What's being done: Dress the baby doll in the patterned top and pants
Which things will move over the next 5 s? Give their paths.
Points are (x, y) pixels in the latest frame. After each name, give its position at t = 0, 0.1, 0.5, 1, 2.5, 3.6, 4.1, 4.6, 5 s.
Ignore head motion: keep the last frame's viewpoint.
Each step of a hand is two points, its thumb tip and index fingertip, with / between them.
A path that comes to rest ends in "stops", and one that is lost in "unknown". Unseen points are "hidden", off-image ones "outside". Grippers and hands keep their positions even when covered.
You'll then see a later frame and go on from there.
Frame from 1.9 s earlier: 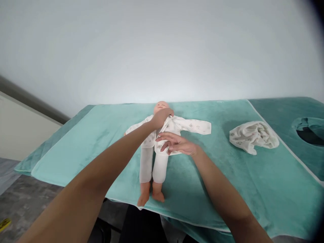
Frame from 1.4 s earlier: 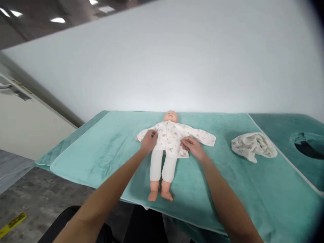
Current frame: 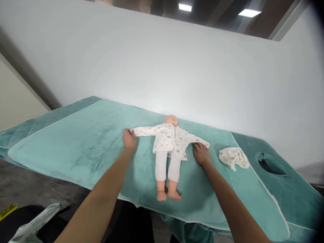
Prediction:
baby doll: (169, 151) (169, 151) (169, 151) (169, 151) (175, 145) (176, 149) stops
white patterned baby top: (171, 139) (172, 139) (172, 138) (172, 138) (179, 136) (187, 146) stops
white patterned baby pants: (233, 158) (233, 158) (233, 158) (233, 158) (233, 158) (238, 156) (198, 153) (176, 163) (171, 180)
left hand: (133, 131)/(132, 130) (133, 132)/(132, 130) (136, 138)/(137, 134) (136, 141)/(137, 137) (164, 134)/(164, 131) (157, 144)/(159, 144) (180, 166)/(175, 144) (168, 152)/(165, 149) (178, 175)/(178, 166)
right hand: (196, 149)/(193, 144) (195, 150)/(192, 146) (195, 150)/(193, 149) (199, 150)/(198, 147) (182, 147)/(184, 139) (228, 157)/(228, 158) (212, 143)/(205, 143) (198, 173)/(203, 177) (188, 182)/(185, 166)

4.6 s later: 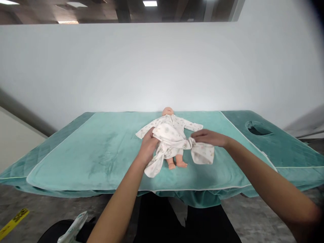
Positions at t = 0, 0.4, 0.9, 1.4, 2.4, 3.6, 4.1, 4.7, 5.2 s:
white patterned baby pants: (175, 145) (174, 156) (174, 162) (173, 148) (174, 146) (169, 155) (172, 169) (177, 169) (177, 162)
left hand: (164, 135)/(162, 135) (174, 146)/(173, 141) (170, 140)/(163, 140) (176, 139)/(170, 140) (175, 129)/(174, 129) (169, 136)/(171, 132) (178, 157)/(179, 154) (179, 162)/(181, 158) (175, 145)/(176, 145)
right hand: (192, 146)/(198, 148) (183, 149)/(180, 141) (187, 143)/(185, 141) (179, 128)/(184, 126) (177, 125)/(172, 128) (172, 159)/(165, 159) (182, 158)/(177, 155) (189, 162)/(185, 158) (186, 152)/(183, 148)

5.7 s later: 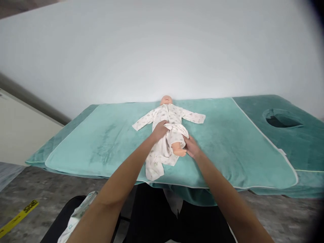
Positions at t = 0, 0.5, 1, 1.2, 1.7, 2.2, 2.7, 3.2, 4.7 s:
white patterned baby pants: (165, 148) (164, 146) (161, 148) (155, 147) (153, 153) (153, 152) (154, 152) (152, 153) (156, 146)
left hand: (172, 129)/(171, 127) (157, 123)/(156, 129) (154, 134)/(155, 131) (156, 132)/(153, 130) (152, 131)/(152, 131) (151, 130)/(153, 131) (154, 136)/(157, 134) (150, 130)/(155, 132) (155, 140)/(160, 136)
right hand: (182, 135)/(179, 133) (188, 131)/(177, 138) (176, 132)/(179, 140) (153, 132)/(163, 137) (152, 142)/(152, 139) (155, 138)/(159, 141) (160, 135)/(161, 134) (150, 148)/(153, 146) (157, 139)/(158, 137)

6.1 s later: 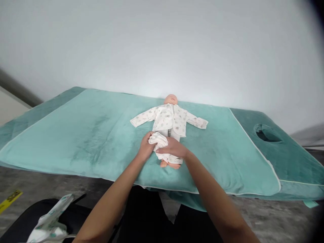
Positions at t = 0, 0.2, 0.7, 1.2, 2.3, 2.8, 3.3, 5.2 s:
white patterned baby pants: (165, 148) (164, 150) (166, 150) (169, 153) (166, 151) (164, 153) (165, 164) (167, 151)
left hand: (159, 141)/(157, 138) (158, 147)/(159, 139) (160, 146)/(156, 132) (170, 167)/(167, 136) (164, 152)/(160, 134) (164, 153)/(161, 144) (163, 170)/(162, 165) (154, 140)/(154, 128)
right hand: (157, 151)/(156, 144) (162, 148)/(158, 144) (165, 143)/(160, 138) (165, 146)/(161, 139) (165, 147)/(160, 141) (165, 150)/(162, 144) (166, 160)/(161, 153) (182, 139)/(184, 132)

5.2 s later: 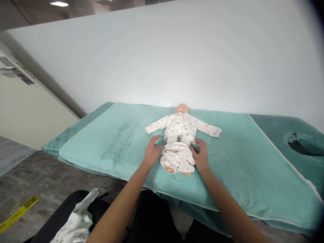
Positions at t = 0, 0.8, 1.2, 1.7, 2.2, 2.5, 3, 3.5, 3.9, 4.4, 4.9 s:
white patterned baby pants: (178, 157) (178, 157) (178, 157) (176, 157) (177, 161) (178, 166) (177, 168) (178, 166) (177, 155) (176, 150) (178, 148)
left hand: (164, 146)/(164, 135) (151, 127)/(156, 124) unknown
right hand: (191, 145)/(194, 139) (204, 130)/(200, 130) (210, 146)/(210, 153) (190, 151)/(190, 152) (192, 153)/(191, 154) (189, 163)/(188, 160) (190, 171)/(188, 163) (190, 163)/(193, 164) (192, 143)/(194, 146) (189, 134)/(189, 137) (189, 121)/(192, 125)

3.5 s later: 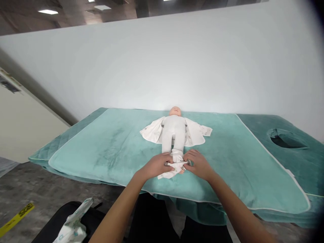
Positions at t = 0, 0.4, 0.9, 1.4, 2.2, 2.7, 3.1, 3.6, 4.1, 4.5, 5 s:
white patterned baby pants: (173, 167) (172, 156) (171, 151) (173, 150) (173, 150) (173, 152) (174, 153) (174, 151) (173, 149) stops
left hand: (174, 169)/(171, 167) (164, 149)/(161, 149) (166, 130)/(166, 131) (167, 121)/(165, 125) (164, 129)/(161, 129) (163, 127)/(164, 125) (165, 127)/(164, 128) (165, 119)/(163, 121) (166, 119)/(164, 124) (165, 119)/(166, 119) (166, 119)/(166, 122)
right hand: (184, 163)/(186, 163) (185, 143)/(187, 146) (182, 135)/(183, 138) (182, 123)/(185, 127) (184, 130)/(184, 125) (185, 129)/(184, 126) (184, 124)/(182, 123) (184, 121)/(183, 124) (184, 122)/(184, 123) (173, 119)/(178, 120) (178, 115)/(180, 118)

